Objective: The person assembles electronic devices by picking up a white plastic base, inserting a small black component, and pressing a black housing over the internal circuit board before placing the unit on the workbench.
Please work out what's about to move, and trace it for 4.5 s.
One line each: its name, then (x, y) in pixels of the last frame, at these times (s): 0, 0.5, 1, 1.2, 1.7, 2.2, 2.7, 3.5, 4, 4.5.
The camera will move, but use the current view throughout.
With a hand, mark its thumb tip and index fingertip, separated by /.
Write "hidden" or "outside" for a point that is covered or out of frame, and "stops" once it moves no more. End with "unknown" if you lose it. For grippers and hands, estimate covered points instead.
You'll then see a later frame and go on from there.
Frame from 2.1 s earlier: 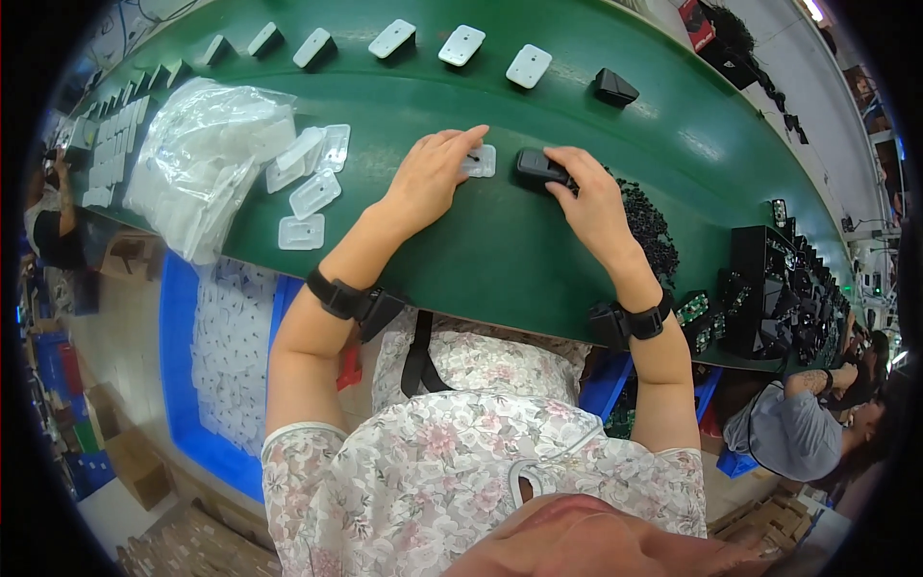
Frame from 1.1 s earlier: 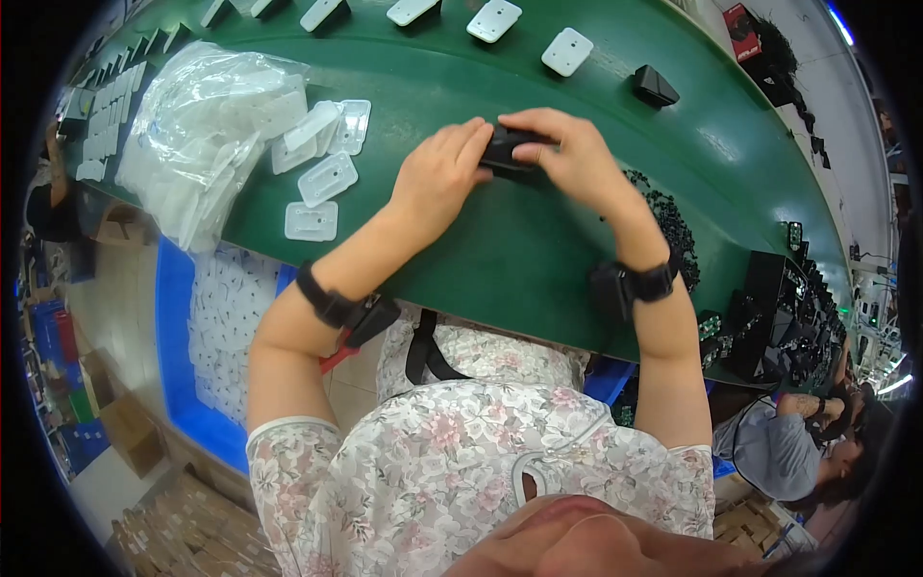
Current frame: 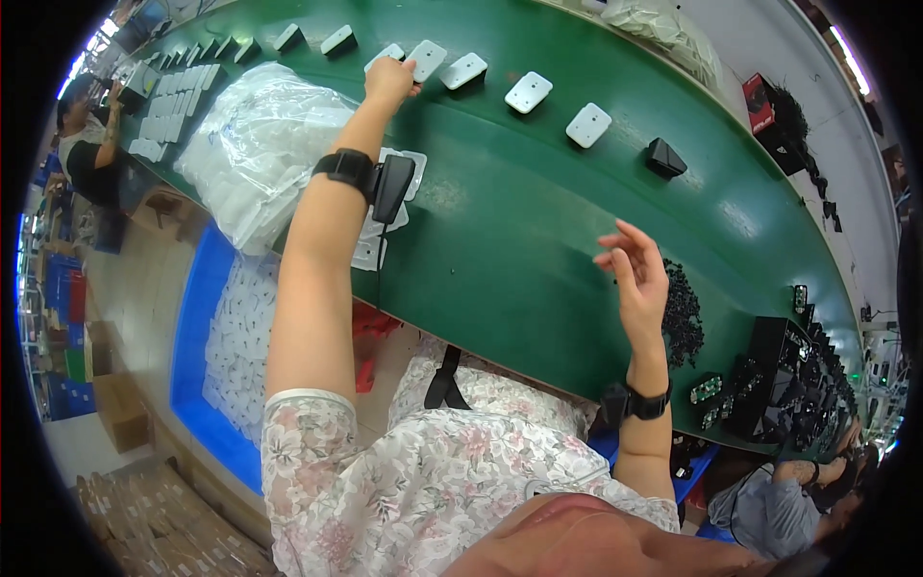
white plastic base: (425, 59) (417, 69) (394, 65) stops
white plastic base: hidden hidden hidden hidden hidden hidden hidden (618, 203) (634, 244) (615, 251)
left hand: (414, 60)/(413, 75) (405, 75)/(396, 88) (390, 154)/(370, 140) (380, 182)/(384, 160) (425, 195)/(421, 166) (376, 192)/(401, 164) (397, 217)/(425, 181) (610, 217)/(630, 199) (629, 257)/(629, 245) (610, 252)/(617, 245)
right hand: (615, 249)/(617, 221) (633, 259)/(626, 241) (648, 256)/(639, 241) (647, 256)/(638, 242) (655, 248)/(642, 238) (677, 289)/(703, 264) (669, 286)/(675, 281) (680, 252)/(681, 253) (645, 248)/(642, 250) (629, 254)/(632, 251)

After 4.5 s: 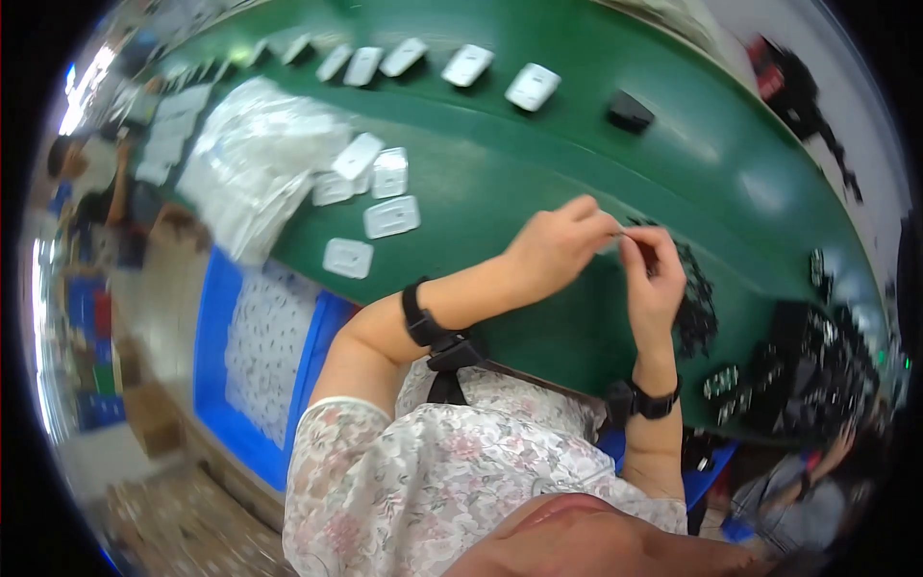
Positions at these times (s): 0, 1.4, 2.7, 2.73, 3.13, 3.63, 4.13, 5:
white plastic base: (609, 237) (611, 225) (538, 191) (538, 193) (546, 190) (554, 186) hidden hidden
black housing: (629, 111) (629, 111) (604, 104) (604, 106) (647, 125) (652, 151) (541, 188) (546, 162)
small black component: hidden (602, 229) (538, 183) (539, 185) (546, 185) (555, 185) hidden hidden
left hand: (603, 239)/(610, 230) (596, 233)/(601, 226) (534, 158)/(536, 158) (535, 160)/(538, 159) (556, 209)/(539, 171) (537, 196)/(555, 158) (496, 195)/(528, 163) (535, 176)/(529, 148)
right hand: (625, 239)/(627, 235) (613, 240)/(620, 240) (616, 116)/(595, 84) (614, 113)/(594, 82) (632, 125)/(652, 106) (654, 161)/(659, 132) (557, 193)/(555, 163) (554, 162)/(547, 138)

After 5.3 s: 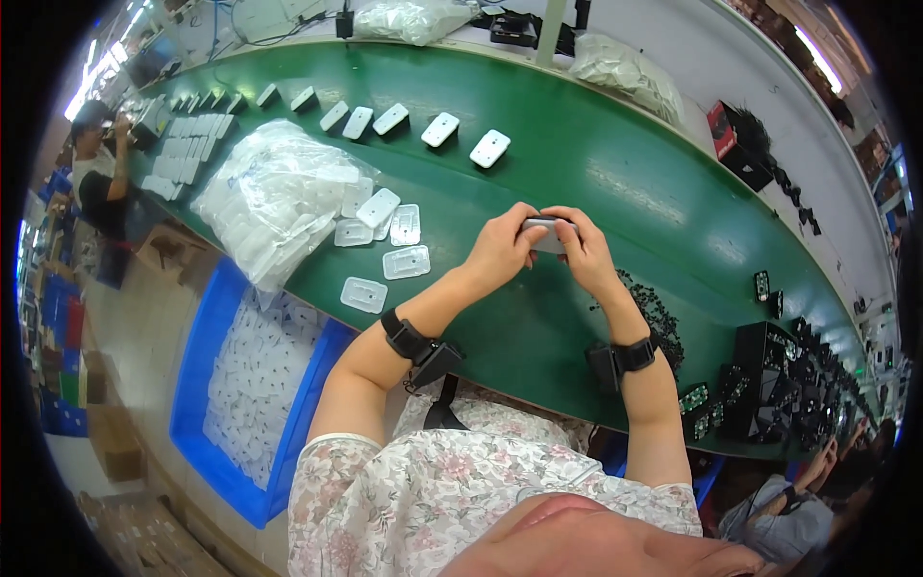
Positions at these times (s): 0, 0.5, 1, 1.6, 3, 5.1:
white plastic base: (549, 235) (571, 264) (589, 288) (618, 295) (561, 160) (562, 154)
black housing: (549, 221) (570, 247) (591, 275) (623, 282) (564, 170) (565, 164)
white plastic base: (378, 206) (378, 206) (378, 206) (378, 206) (378, 206) (589, 288)
left hand: (543, 226)/(540, 221) (562, 253)/(555, 252) (582, 280)/(572, 275) (610, 288)/(602, 281) (552, 167)/(525, 158) (577, 283)/(597, 279)
right hand: (556, 222)/(548, 211) (593, 245)/(573, 242) (595, 282)/(593, 266) (626, 291)/(625, 270) (670, 277)/(663, 268) (606, 283)/(606, 279)

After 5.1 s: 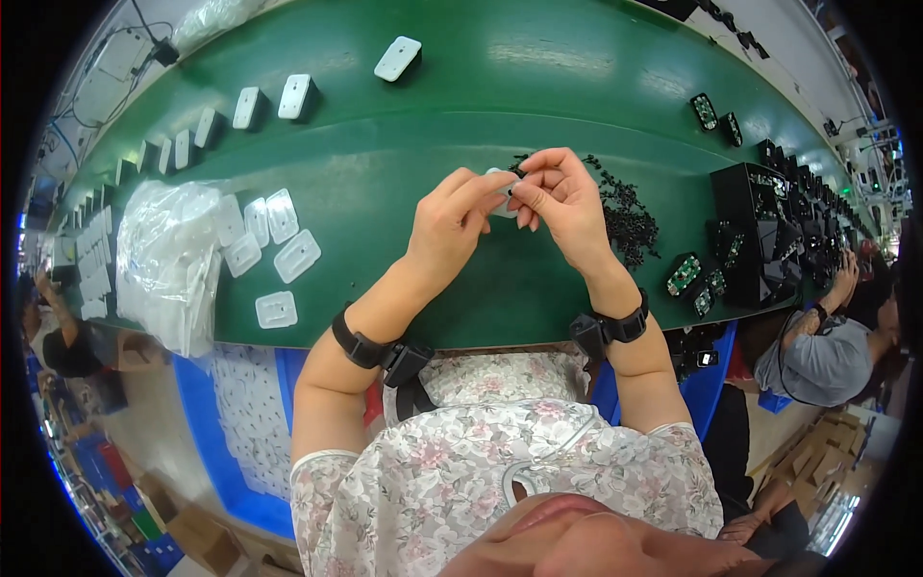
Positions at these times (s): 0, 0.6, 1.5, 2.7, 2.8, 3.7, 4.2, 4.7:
white plastic base: (503, 192) (501, 190) (508, 179) (511, 190) (499, 192) (405, 195) (416, 178) (435, 190)
black housing: (702, 111) (702, 111) (702, 111) (702, 111) (702, 111) (593, 92) (550, 90) (520, 97)
small black component: (509, 190) (505, 185) (504, 185) hidden hidden (407, 185) (420, 186) (434, 188)
left hand: (485, 192)/(506, 180) (491, 193)/(498, 176) (493, 193)/(498, 189) (497, 193)/(497, 196) (489, 194)/(491, 197) (403, 160)/(398, 159) (432, 194)/(401, 159) (420, 206)/(426, 171)
right hand: (520, 180)/(519, 174) (518, 192)/(522, 186) (517, 188)/(526, 191) (512, 197)/(522, 182) (503, 199)/(515, 186) (634, 75)/(653, 69) (526, 72)/(553, 57) (527, 101)/(526, 73)

